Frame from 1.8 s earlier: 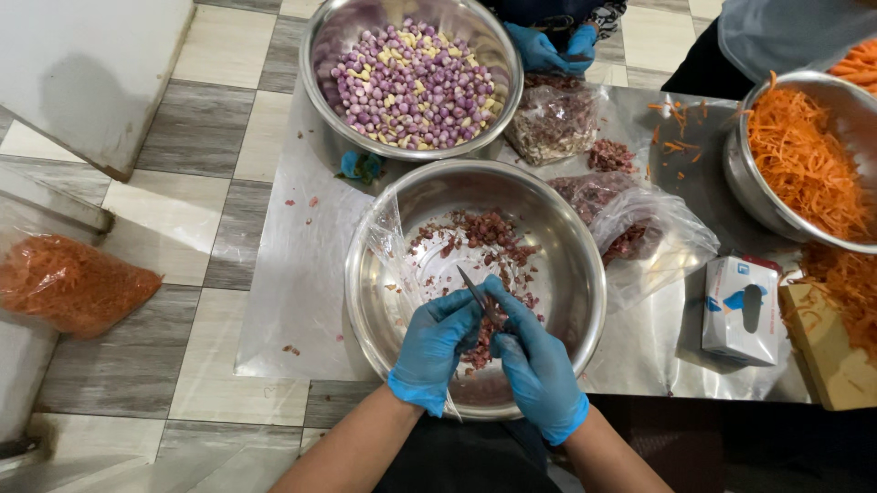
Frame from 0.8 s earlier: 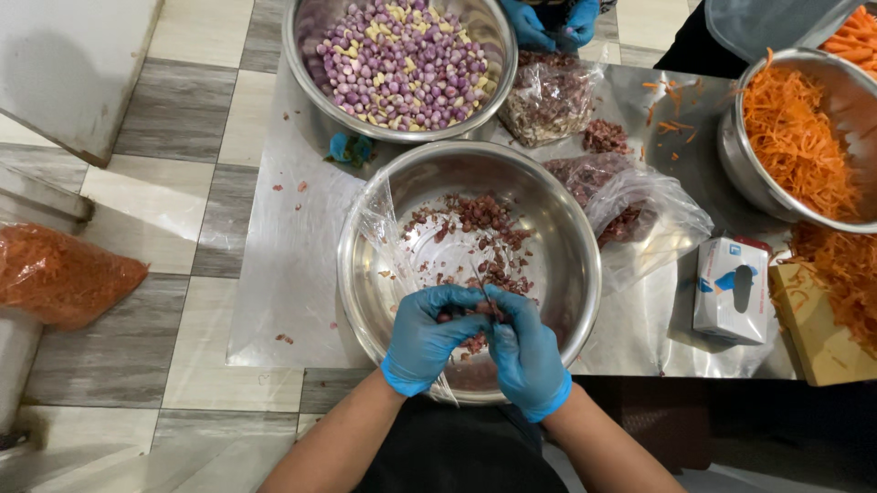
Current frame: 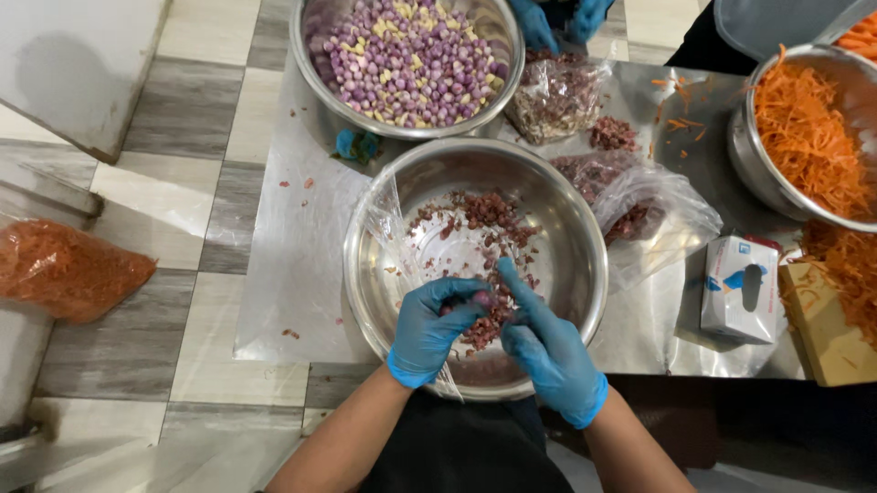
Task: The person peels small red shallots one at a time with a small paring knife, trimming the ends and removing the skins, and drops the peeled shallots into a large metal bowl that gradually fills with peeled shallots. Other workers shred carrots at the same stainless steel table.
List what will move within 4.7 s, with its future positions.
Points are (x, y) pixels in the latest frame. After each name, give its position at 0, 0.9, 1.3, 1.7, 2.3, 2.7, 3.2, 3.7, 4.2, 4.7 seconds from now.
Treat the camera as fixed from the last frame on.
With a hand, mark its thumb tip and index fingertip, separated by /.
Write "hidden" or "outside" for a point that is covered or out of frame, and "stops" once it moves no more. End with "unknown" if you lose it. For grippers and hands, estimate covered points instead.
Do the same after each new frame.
small paring knife: (502, 285) (484, 293) (496, 288) (490, 307) (486, 294) (493, 305) (500, 298) (510, 284) (515, 284) (532, 299)
small red shallot: (482, 299) (484, 293) (487, 288) (486, 293) (480, 299) (483, 300) (481, 296) (473, 293) (477, 297) (434, 200)
left hand: (481, 309)/(484, 292) (479, 308)/(488, 286) (472, 297)/(480, 286) (478, 304)/(475, 289) (476, 314)/(477, 293) (483, 314)/(481, 295) (476, 310)/(481, 287) (475, 305)/(472, 285) (481, 305)/(478, 300) (432, 201)/(441, 178)
right hand: (513, 334)/(509, 271) (507, 332)/(497, 293) (512, 322)/(505, 278) (505, 334)/(500, 281) (499, 332)/(493, 279) (500, 342)/(496, 284) (508, 322)/(496, 285) (517, 308)/(499, 281) (521, 318)/(523, 278) (537, 324)/(532, 298)

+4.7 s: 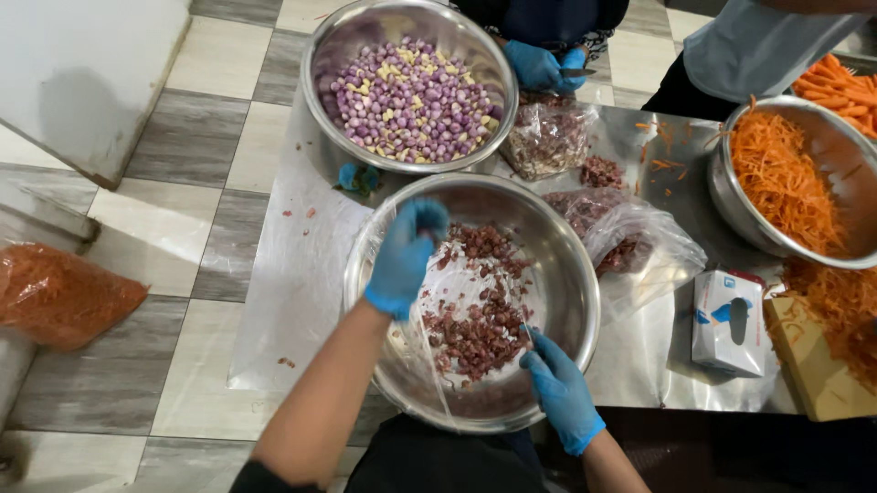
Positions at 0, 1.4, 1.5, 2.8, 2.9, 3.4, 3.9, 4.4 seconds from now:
small paring knife: (526, 330) (479, 338) (480, 341) (479, 327) (477, 325) (478, 320) (477, 317) (504, 319)
small red shallot: hidden (487, 342) (488, 343) (485, 331) (483, 331) (481, 316) (485, 319) (496, 317)
left hand: (431, 234)/(440, 212) (479, 354)/(479, 336) (480, 356)/(480, 338) (483, 345)/(483, 325) (481, 343)/(480, 326) (477, 324)/(480, 309) (477, 333)/(477, 318) (486, 330)/(490, 308)
right hand: (531, 355)/(526, 330) (509, 370)/(494, 319) (506, 369)/(495, 320) (503, 365)/(498, 309) (502, 363)/(495, 310) (505, 358)/(498, 300) (497, 358)/(500, 296) (514, 341)/(504, 296)

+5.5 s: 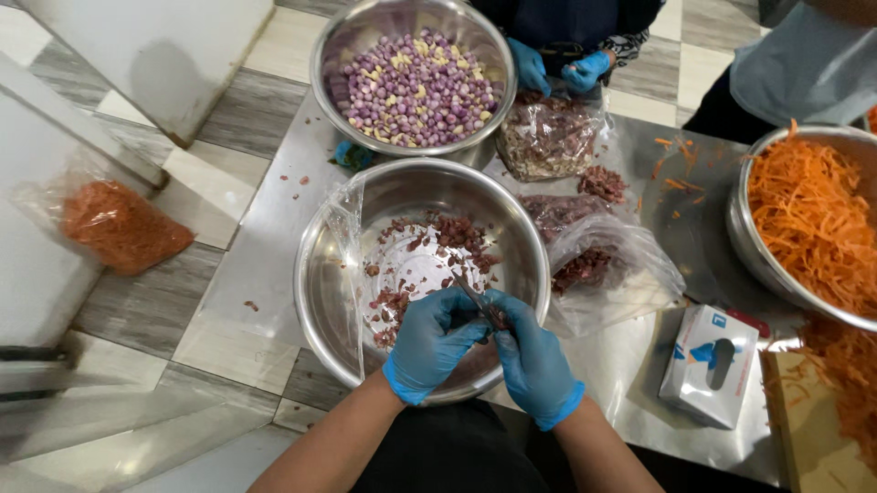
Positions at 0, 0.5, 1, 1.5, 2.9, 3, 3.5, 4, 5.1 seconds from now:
small paring knife: (480, 301) (493, 270) (472, 279) (436, 286) (461, 282) (465, 285) (452, 290) (480, 290) (470, 287)
small red shallot: (486, 314) (470, 301) (447, 291) (440, 298) (443, 288) (441, 288) (450, 295) (440, 281) (446, 284)
left hand: (483, 326)/(485, 312) (465, 309)/(469, 275) (445, 301)/(445, 281) (441, 305)/(437, 287) (440, 294)/(450, 285) (435, 290)/(446, 281) (445, 307)/(444, 286) (435, 289)/(439, 275) (442, 288)/(446, 273)
right hand: (502, 331)/(494, 296) (501, 298)/(489, 296) (480, 313)/(486, 257) (459, 323)/(455, 279) (480, 312)/(463, 284) (483, 309)/(470, 279) (469, 329)/(463, 282) (484, 312)/(486, 261) (480, 305)/(461, 279)

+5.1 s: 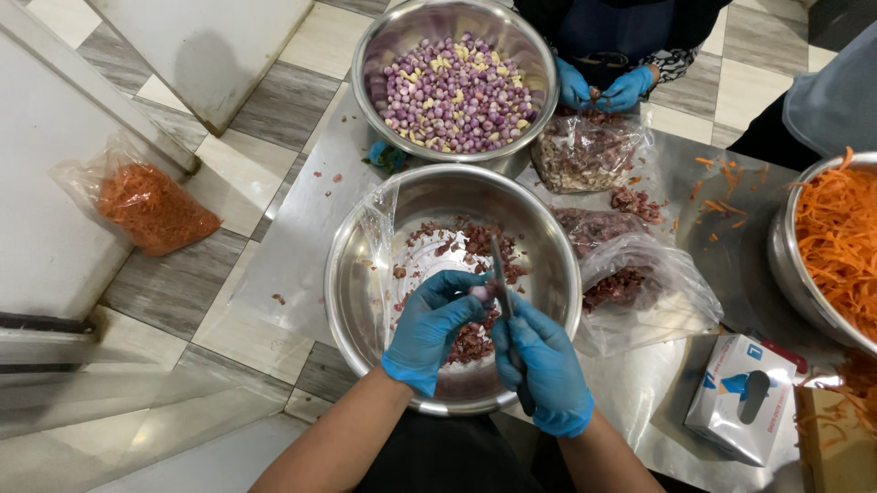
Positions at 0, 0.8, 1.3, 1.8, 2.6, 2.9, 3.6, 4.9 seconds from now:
small paring knife: (504, 299) (500, 354) (522, 372) (526, 375) (485, 373) (410, 353) (348, 308) (338, 312)
left hand: (476, 298)/(480, 282) (424, 206)/(411, 179) (440, 364)/(434, 324) (493, 378)/(492, 378) (486, 387)/(495, 388) (412, 331)/(427, 358) (368, 321)/(376, 328) (366, 331)/(366, 317)
right hand: (514, 318)/(495, 289) (497, 363)/(498, 364) (527, 393)/(521, 386) (528, 396)/(524, 393) (498, 409)/(503, 373) (512, 355)/(510, 346) (528, 399)/(536, 402) (454, 332)/(455, 320)

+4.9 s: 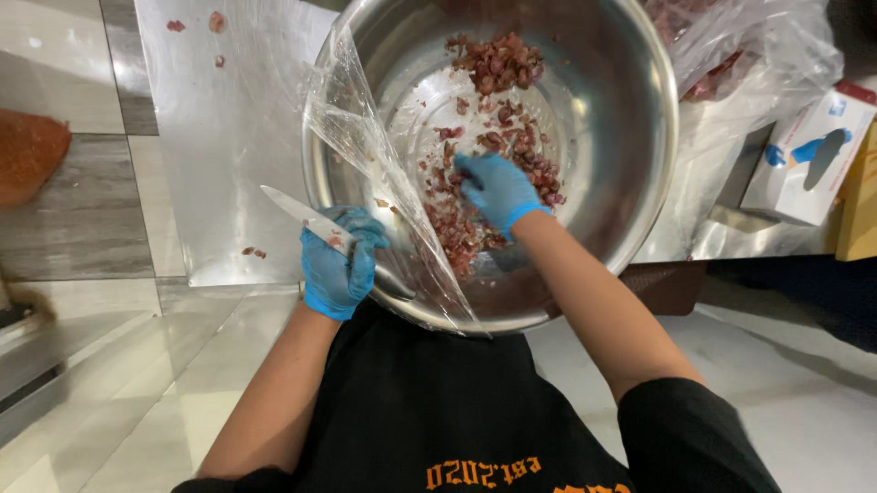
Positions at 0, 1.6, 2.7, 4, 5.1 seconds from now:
handful of shallot skins: (466, 175) (685, 171) hidden hidden hidden
left hand: (370, 237)/(360, 216) (364, 241)/(366, 227) (372, 238)/(377, 236) (376, 238)/(381, 237) (375, 238)/(367, 218)
right hand: (465, 182)/(459, 164) (690, 130)/(671, 135) (503, 70)/(518, 54) (510, 73)/(521, 60) (448, 140)/(451, 107)

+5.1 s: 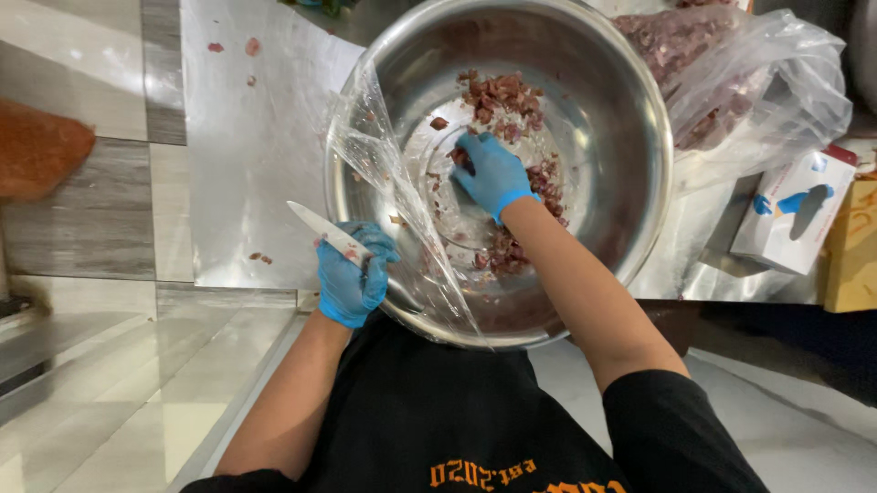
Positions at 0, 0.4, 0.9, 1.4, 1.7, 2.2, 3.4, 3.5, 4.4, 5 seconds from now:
small paring knife: (338, 240) (339, 242) (290, 242) (386, 214) (336, 213) (367, 223) (386, 213) (385, 215) (393, 213) (395, 211)
left hand: (381, 255)/(375, 236) (381, 256)/(374, 233) (327, 253)/(354, 270) (416, 277)/(402, 275) (403, 266)/(390, 263) (377, 253)/(386, 254) (392, 250)/(394, 255) (393, 249)/(396, 256) (400, 252)/(399, 260) (402, 251)/(400, 259)
right hand: (457, 169)/(462, 140) (445, 201)/(440, 170) (481, 224)/(481, 208) (398, 187)/(401, 149) (435, 155)/(431, 116) (429, 194)/(428, 151) (551, 208)/(543, 203) (543, 231)/(534, 221) (535, 242)/(535, 235) (450, 230)/(455, 216)

